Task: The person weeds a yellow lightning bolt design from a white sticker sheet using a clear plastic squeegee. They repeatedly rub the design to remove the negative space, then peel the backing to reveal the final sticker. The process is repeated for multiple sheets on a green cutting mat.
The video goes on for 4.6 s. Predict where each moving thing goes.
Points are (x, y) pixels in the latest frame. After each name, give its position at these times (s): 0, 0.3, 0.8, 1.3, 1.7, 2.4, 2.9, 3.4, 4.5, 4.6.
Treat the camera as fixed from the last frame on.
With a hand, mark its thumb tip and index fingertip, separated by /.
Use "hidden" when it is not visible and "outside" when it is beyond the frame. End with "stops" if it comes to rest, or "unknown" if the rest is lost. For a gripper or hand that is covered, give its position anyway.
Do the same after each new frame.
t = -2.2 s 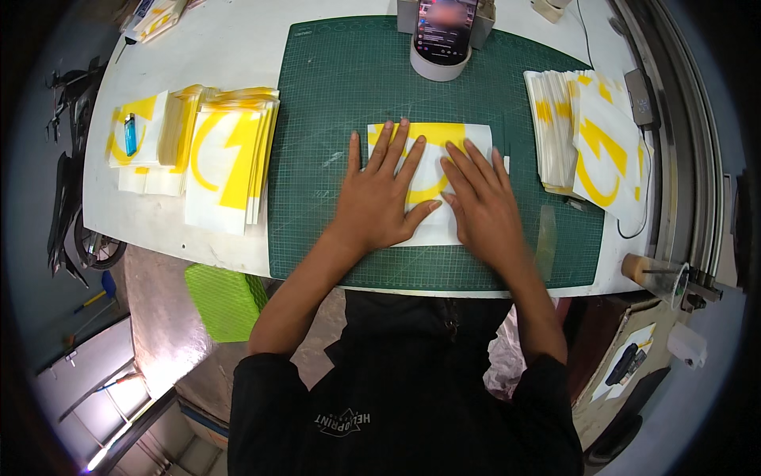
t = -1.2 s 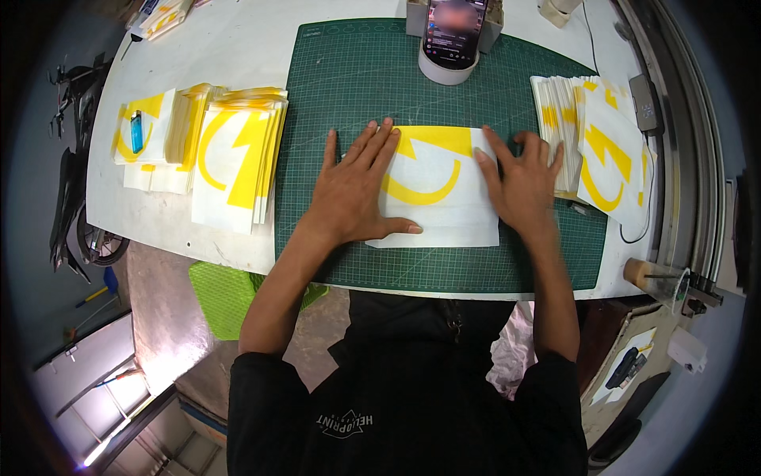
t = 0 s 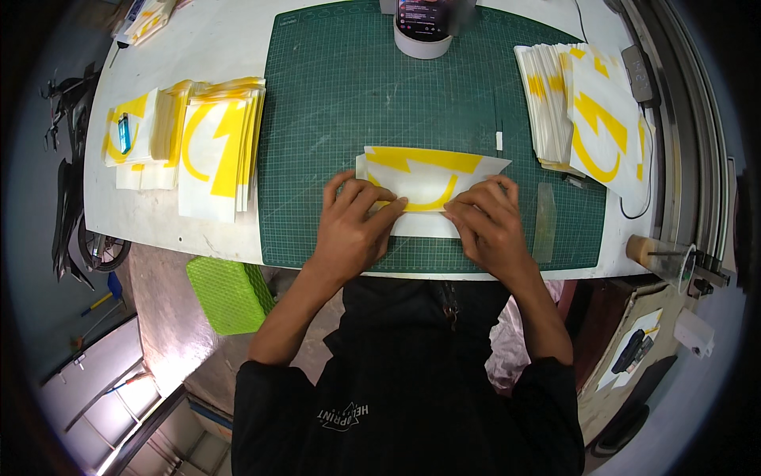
left hand: (386, 218)/(403, 203) (389, 230)/(403, 212) (408, 269)/(396, 226) (446, 273)/(431, 220) (449, 275)/(437, 238) (446, 274)/(442, 247) (442, 278)/(439, 245) (412, 261)/(417, 246) (382, 225)/(378, 186) (382, 225)/(378, 186)
right hand: (455, 220)/(450, 210) (453, 233)/(448, 221) (434, 261)/(445, 230) (446, 259)/(446, 231) (403, 197)/(393, 173) (406, 207)/(398, 192) (396, 207)/(394, 195) stops

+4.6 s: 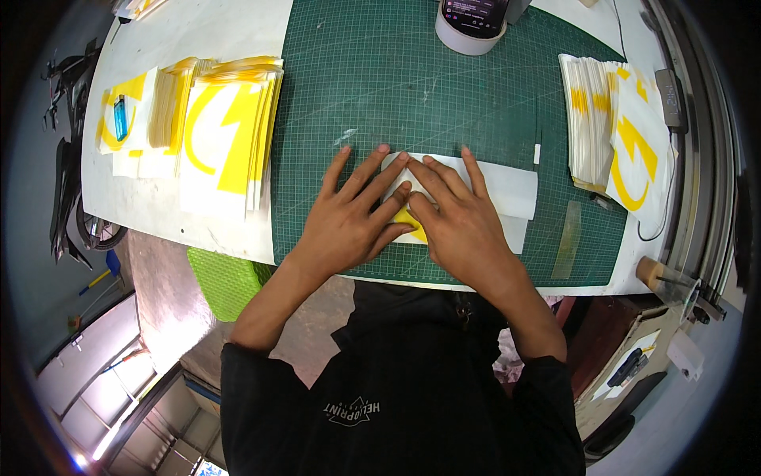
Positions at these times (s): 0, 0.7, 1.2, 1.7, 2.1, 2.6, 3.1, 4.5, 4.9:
left hand: (405, 228)/(405, 186) (403, 229)/(400, 190) (399, 229)/(394, 190) (398, 230)/(393, 190) (395, 229)/(392, 189) (395, 229)/(389, 190) (397, 228)/(394, 189) stops
right hand: (421, 214)/(417, 197) (433, 225)/(446, 186) (476, 234)/(500, 185) (479, 237)/(502, 190) (477, 230)/(502, 190) (477, 230)/(502, 188) (458, 218)/(494, 169) (437, 210)/(463, 164) (432, 208)/(461, 164)

